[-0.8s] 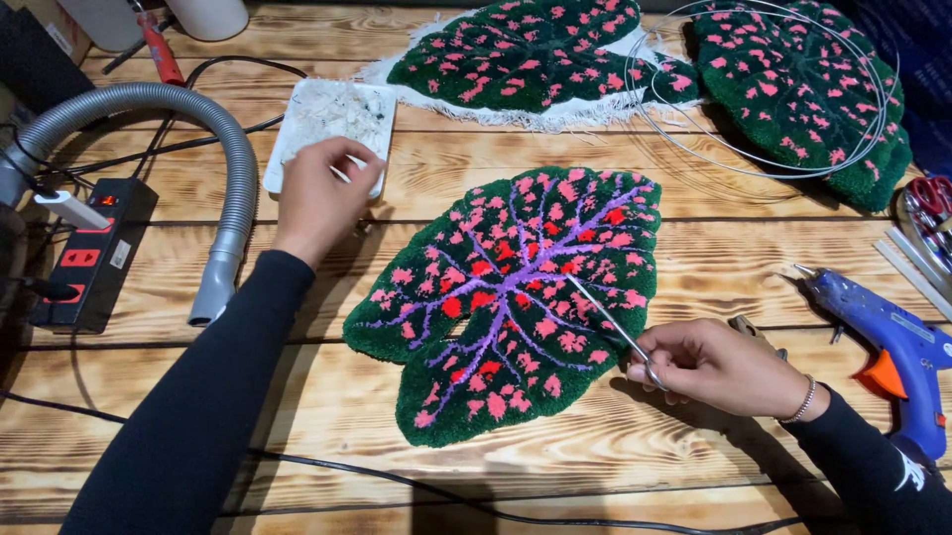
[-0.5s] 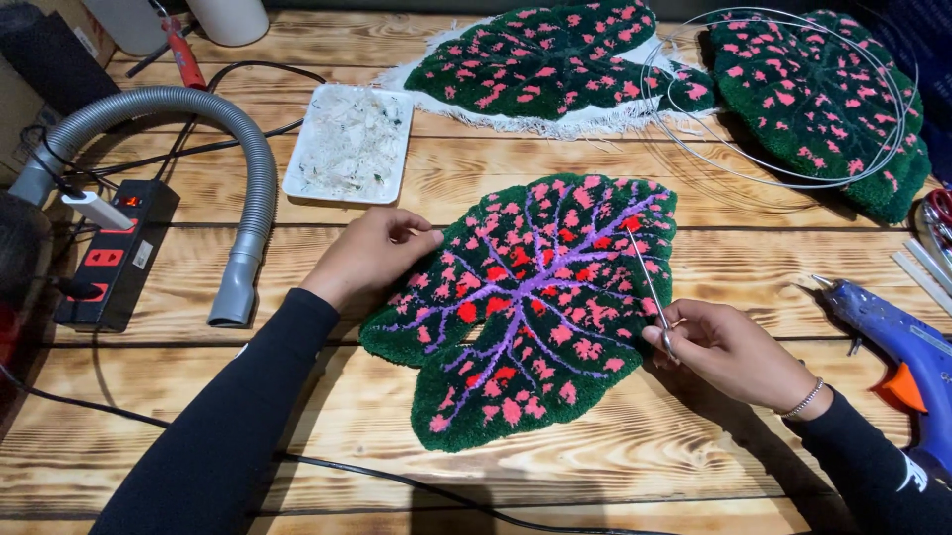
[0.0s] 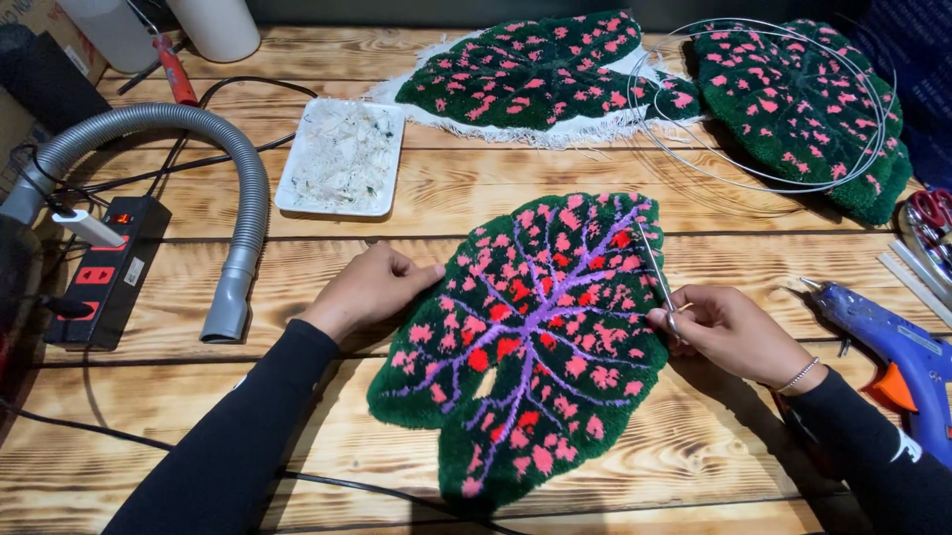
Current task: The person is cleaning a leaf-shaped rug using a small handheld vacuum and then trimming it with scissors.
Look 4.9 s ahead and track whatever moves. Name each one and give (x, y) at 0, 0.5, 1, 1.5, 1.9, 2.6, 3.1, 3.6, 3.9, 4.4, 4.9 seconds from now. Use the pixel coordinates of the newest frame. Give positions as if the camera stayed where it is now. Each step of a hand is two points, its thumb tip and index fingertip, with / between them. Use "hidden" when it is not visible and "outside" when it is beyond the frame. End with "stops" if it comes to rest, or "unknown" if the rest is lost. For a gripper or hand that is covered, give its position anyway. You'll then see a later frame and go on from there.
small metal scissors: (662, 285) (624, 216) (620, 213) (618, 213) (621, 212) (621, 202) (618, 198) (630, 202) (606, 207) (587, 221) (507, 259)
left hand: (442, 274)/(413, 300) (540, 190)/(534, 188) (565, 191)/(566, 190) (565, 191)/(567, 191) (566, 190)/(568, 191) (576, 188)/(569, 191) (575, 186)/(565, 190) (432, 154)/(423, 157) (356, 166)/(350, 172) (353, 157)/(334, 168) (412, 286)/(416, 276)
right hand: (657, 317)/(664, 330) (634, 247)/(659, 243) (629, 244)/(637, 237) (630, 244)/(637, 240) (643, 240)/(637, 238) (631, 228)/(646, 226) (635, 223)/(644, 223) (647, 226)/(655, 232) (624, 235)/(641, 236) (610, 256)/(627, 255) (543, 289)/(556, 285)

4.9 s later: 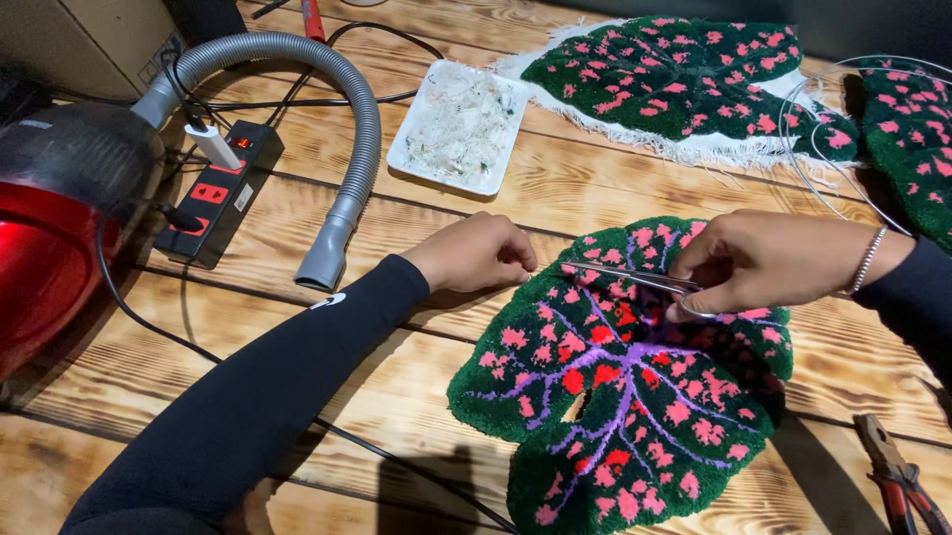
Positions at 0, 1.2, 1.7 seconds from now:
small metal scissors: (640, 276) (602, 261) (609, 278)
left hand: (524, 278)/(527, 268) (466, 151)/(463, 152) (486, 236)/(482, 231)
right hand: (679, 321)/(688, 318) (619, 291)/(643, 283) (642, 310)/(641, 310)

